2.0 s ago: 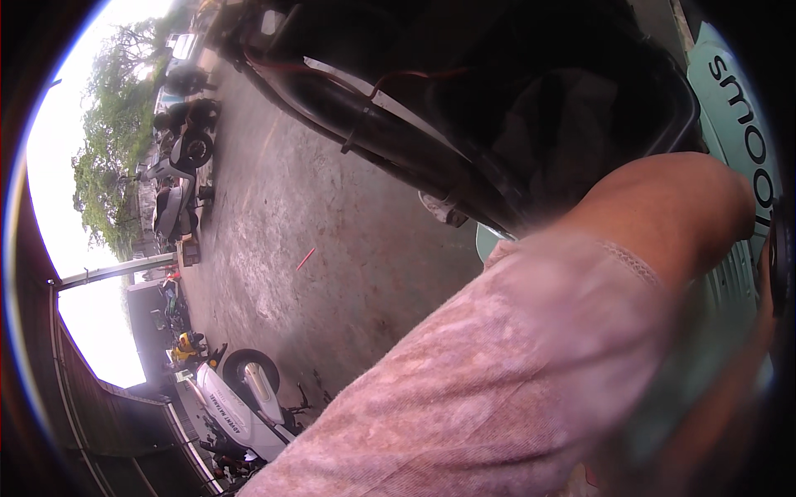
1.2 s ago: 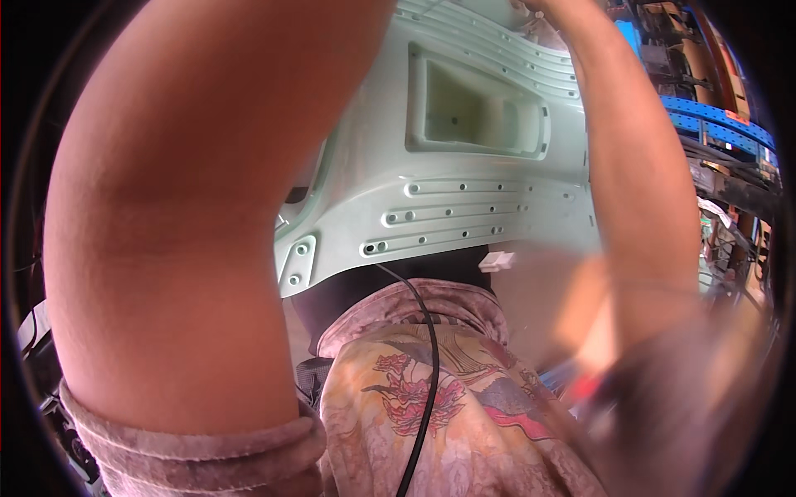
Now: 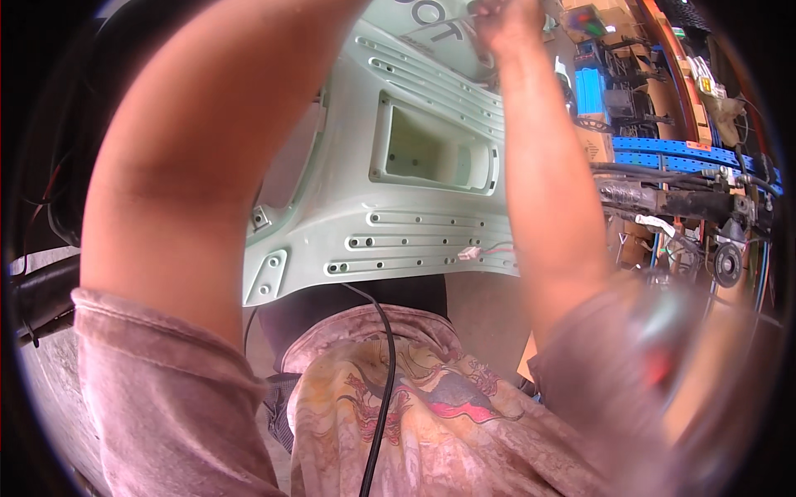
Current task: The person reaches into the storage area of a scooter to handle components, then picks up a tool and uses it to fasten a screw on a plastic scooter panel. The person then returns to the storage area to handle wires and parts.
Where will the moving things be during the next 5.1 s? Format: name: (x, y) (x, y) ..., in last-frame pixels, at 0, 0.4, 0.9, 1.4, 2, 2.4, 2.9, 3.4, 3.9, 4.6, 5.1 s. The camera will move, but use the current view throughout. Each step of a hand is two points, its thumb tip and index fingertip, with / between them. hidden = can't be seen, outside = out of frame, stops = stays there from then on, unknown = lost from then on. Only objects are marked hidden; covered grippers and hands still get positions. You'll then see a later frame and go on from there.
silver L-shaped hex key: (493, 150) (539, 248) (472, 349) (476, 309) hidden hidden hidden hidden hidden hidden hidden
mint green scooter floorboard panel: (404, 199) (404, 199) (404, 199) (412, 203) (428, 196) (430, 201) (439, 211) (443, 208) (407, 210) (405, 196) (395, 170)
left hand: outside outside (367, 268)/(381, 263) (305, 262)/(316, 262) (304, 258)/(311, 271) (299, 266)/(313, 259) (302, 276)/(312, 293) (308, 278)/(319, 294) (318, 286)/(322, 285) (293, 286)/(295, 256) (321, 276)/(329, 226)
right hand: outside (589, 213)/(581, 190) (499, 311)/(500, 302) (511, 269)/(511, 262) (522, 255)/(514, 248) (520, 268)/(509, 257) (509, 269)/(496, 271) (505, 271)/(490, 279) (500, 262)/(494, 265) (483, 324)/(495, 308) (496, 343)/(507, 330)

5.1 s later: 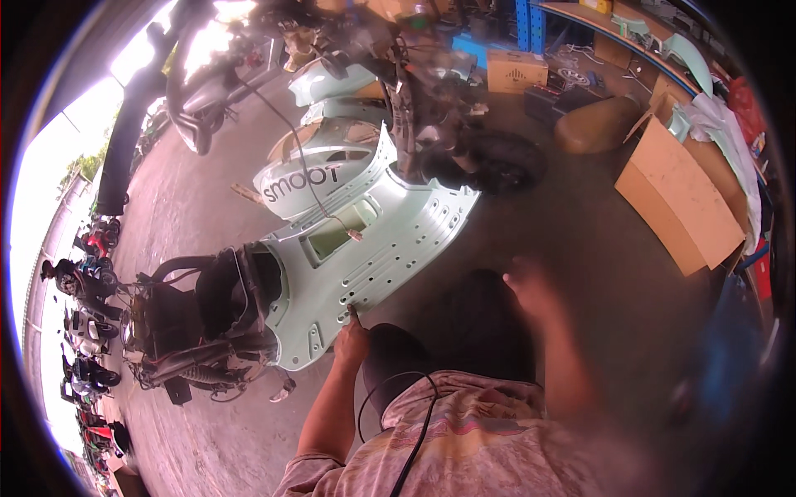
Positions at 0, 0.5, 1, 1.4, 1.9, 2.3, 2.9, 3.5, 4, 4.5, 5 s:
silver L-shaped hex key: hidden hidden (607, 214) (628, 52) outside (436, 37) (456, 85) (458, 116) stops
dark grey plastic part: hidden hidden hidden hidden hidden hidden hidden hidden hidden (412, 146) (432, 169)
left hand: (362, 334)/(345, 306) (435, 327)/(424, 313) (642, 248)/(639, 246) (641, 59)/(627, 54) outside (425, 32)/(427, 42) (451, 78)/(454, 85) (458, 108)/(456, 108) stops
right hand: (507, 277)/(519, 259) (491, 259)/(493, 249) (663, 137)/(628, 148) (616, 65)/(603, 68) (496, 10)/(491, 17) (433, 30)/(432, 39) (420, 110)/(422, 114) (429, 167)/(417, 170) (436, 169)/(424, 178) (410, 146)/(401, 145) (435, 166)/(429, 175)

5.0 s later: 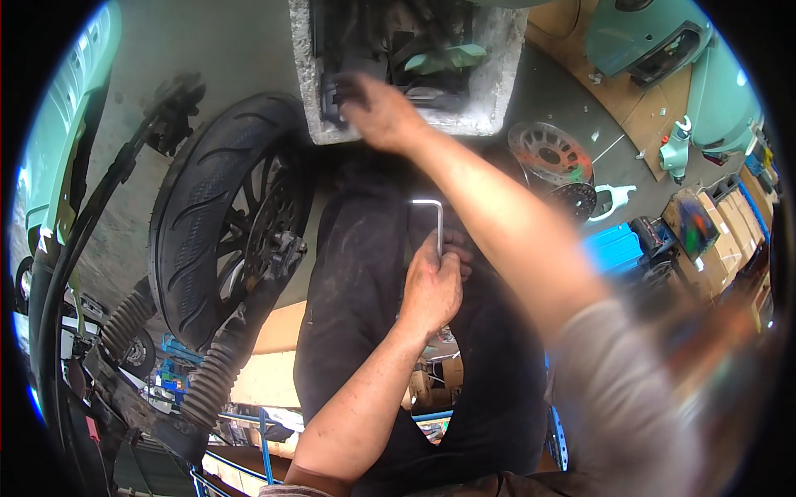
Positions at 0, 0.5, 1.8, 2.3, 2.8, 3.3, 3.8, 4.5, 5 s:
silver L-shaped hex key: (440, 239) (440, 235) (362, 238) (377, 217) (388, 215) (391, 209) (394, 208) (408, 203) (407, 208)
small mint green plastic cover: (445, 57) (445, 57) (445, 57) (445, 57) (371, 81) (350, 99) stops
left hand: (448, 257)/(461, 241) (449, 255)/(462, 241) (380, 220)/(398, 217) (392, 199)/(402, 208) (408, 202)/(415, 211) (406, 205)/(421, 210) (409, 204)/(422, 209) (421, 201)/(433, 209) (422, 203)/(434, 211)
right hand: (343, 106)/(341, 79) (378, 64)/(388, 42) (380, 110)/(388, 102) (425, 90)/(430, 60) (371, 88)/(386, 85) (379, 100)/(372, 88) (381, 100)/(408, 86) (428, 76)/(448, 63) (420, 105)/(410, 73)

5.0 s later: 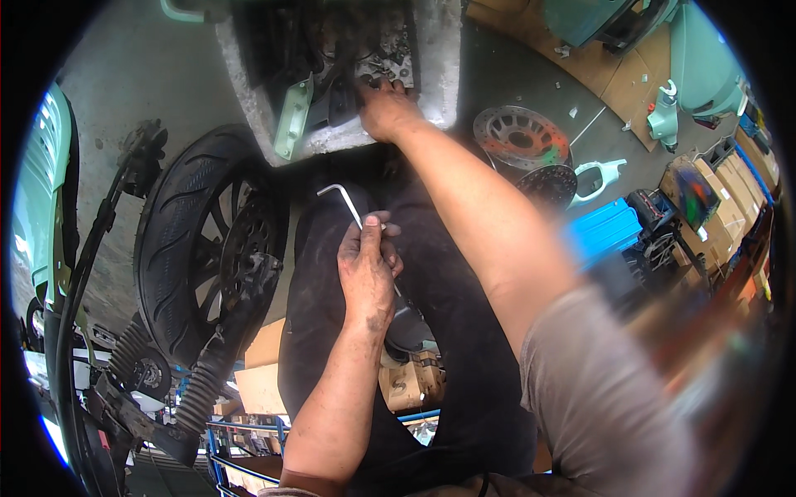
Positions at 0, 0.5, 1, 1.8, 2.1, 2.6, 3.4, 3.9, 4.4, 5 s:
silver L-shaped hex key: (358, 220) (357, 221) (356, 219) (357, 219) (356, 218) (357, 215) (354, 212) (350, 208) stops
right hand: (374, 110)/(362, 79) (369, 105)/(379, 71) (384, 76)/(392, 52) (392, 48)/(399, 32) (388, 48)/(399, 29) (374, 20)/outside (365, 42)/(371, 13) (375, 5)/outside (380, 10)/outside (369, 62)/(356, 30)

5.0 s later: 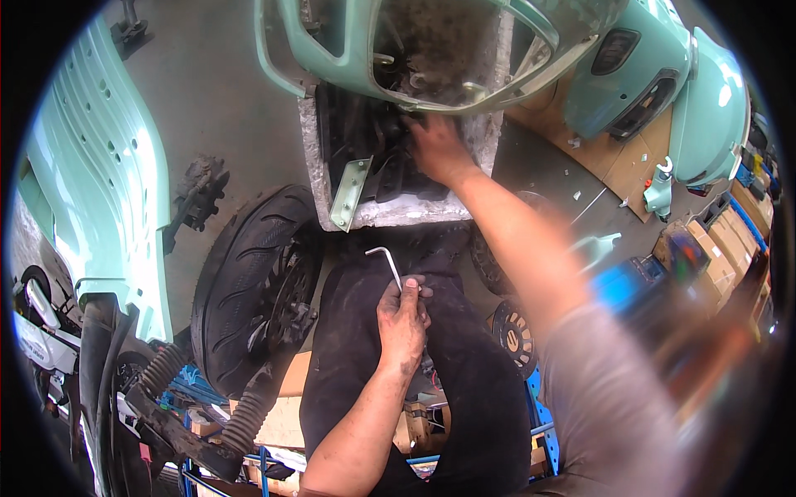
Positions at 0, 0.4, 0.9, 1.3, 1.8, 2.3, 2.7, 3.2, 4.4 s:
silver L-shaped hex key: (397, 277) (387, 278) (391, 284) (390, 284) (393, 284) (396, 284) (392, 287) (392, 330) (236, 479)
small silver bolt: hidden hidden hidden hidden hidden hidden hidden (449, 264) (288, 467)
left hand: (411, 276)/(423, 280) (404, 280)/(413, 283) (408, 285)/(415, 289) (407, 285)/(414, 289) (408, 285)/(417, 290) (413, 286)/(419, 289) (413, 287)/(418, 290) (416, 337)/(412, 323) (241, 481)/(244, 477)
right hand: (414, 146)/(407, 113) (366, 90)/(361, 69) (417, 84)/(431, 52) (361, 82)/(387, 60) (324, 162)/(333, 115) (406, 81)/(406, 68) (402, 79)/(404, 67) (446, 273)/(449, 259) (288, 472)/(292, 462)

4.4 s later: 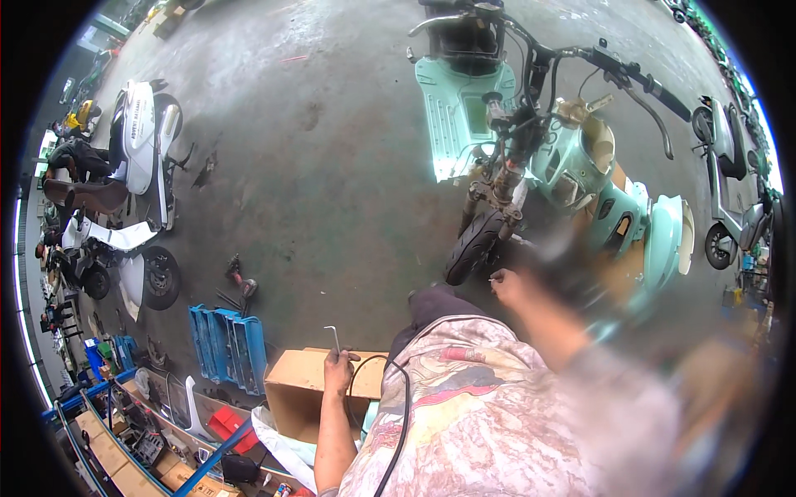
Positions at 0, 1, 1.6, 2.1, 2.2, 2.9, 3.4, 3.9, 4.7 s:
silver L-shaped hex key: (337, 347) (312, 151) (427, 136) (434, 120) (443, 125) (473, 150) (472, 152) stops
small silver bolt: (495, 277) (426, 186) (456, 162) (465, 158) (456, 152) hidden hidden hidden hidden
left hand: (346, 348)/(352, 348) (308, 151)/(306, 152) (427, 145)/(425, 147) (440, 120)/(442, 125) (447, 124)/(449, 130) (468, 148)/(471, 149) (466, 151)/(470, 153) stops
right hand: (493, 280)/(495, 279) (427, 184)/(430, 187) (456, 161)/(460, 163) (460, 158)/(463, 159) (456, 151)/(459, 154) (461, 157)/(467, 159) (459, 159)/(465, 161) stops

